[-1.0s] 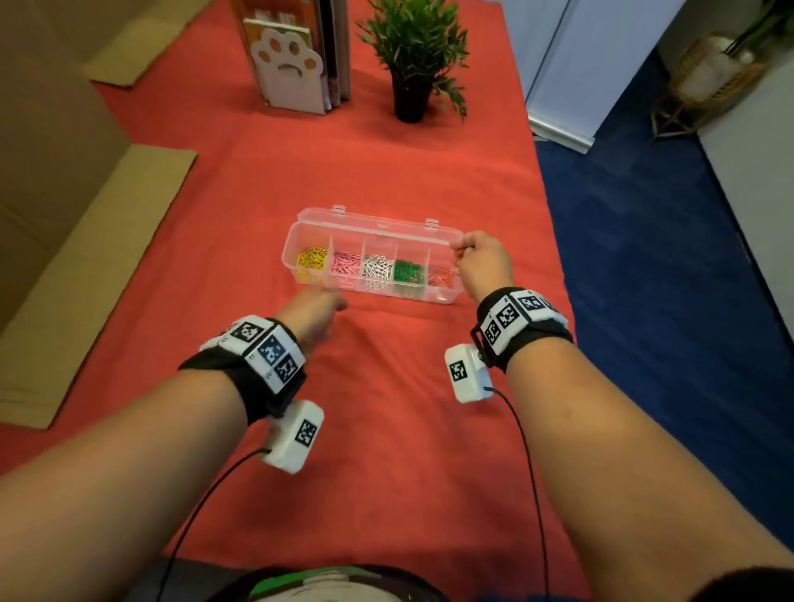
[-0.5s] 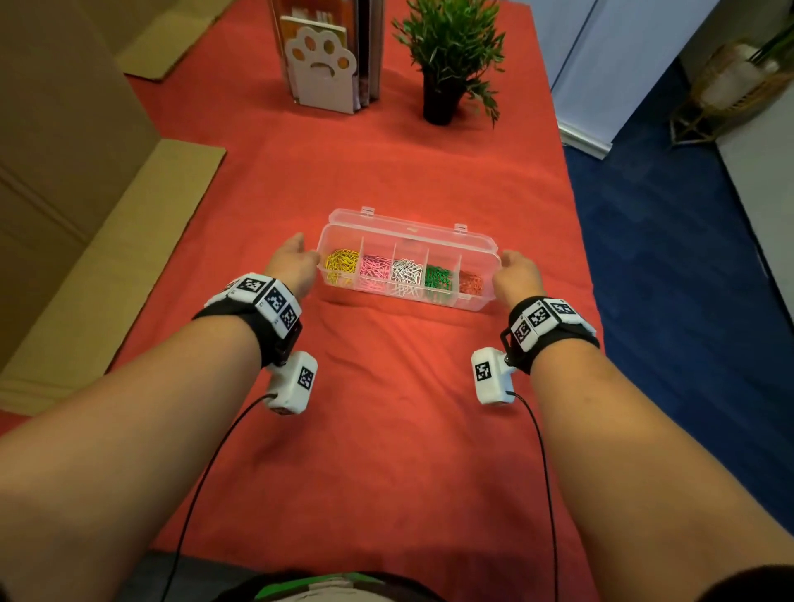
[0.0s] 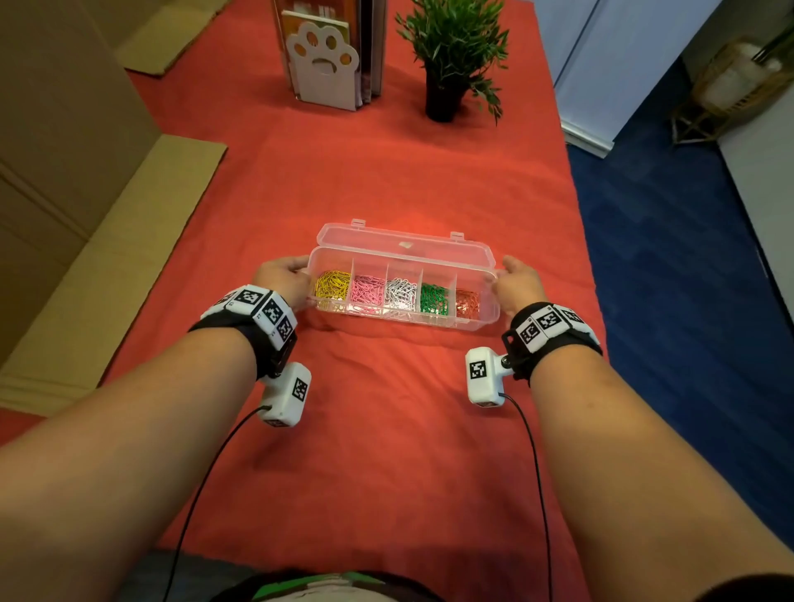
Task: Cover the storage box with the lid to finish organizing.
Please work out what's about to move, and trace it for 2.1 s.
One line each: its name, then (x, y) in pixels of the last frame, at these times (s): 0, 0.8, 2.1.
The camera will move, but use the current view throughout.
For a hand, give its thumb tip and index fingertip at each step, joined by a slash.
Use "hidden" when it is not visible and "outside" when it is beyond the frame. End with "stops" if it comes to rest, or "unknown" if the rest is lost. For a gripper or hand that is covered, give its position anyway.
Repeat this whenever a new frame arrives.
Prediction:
left hand: (305, 277)/(315, 261) (309, 281)/(319, 273) (331, 283)/(322, 261)
right hand: (497, 286)/(503, 258) (490, 302)/(488, 275) (356, 308)/(369, 267)

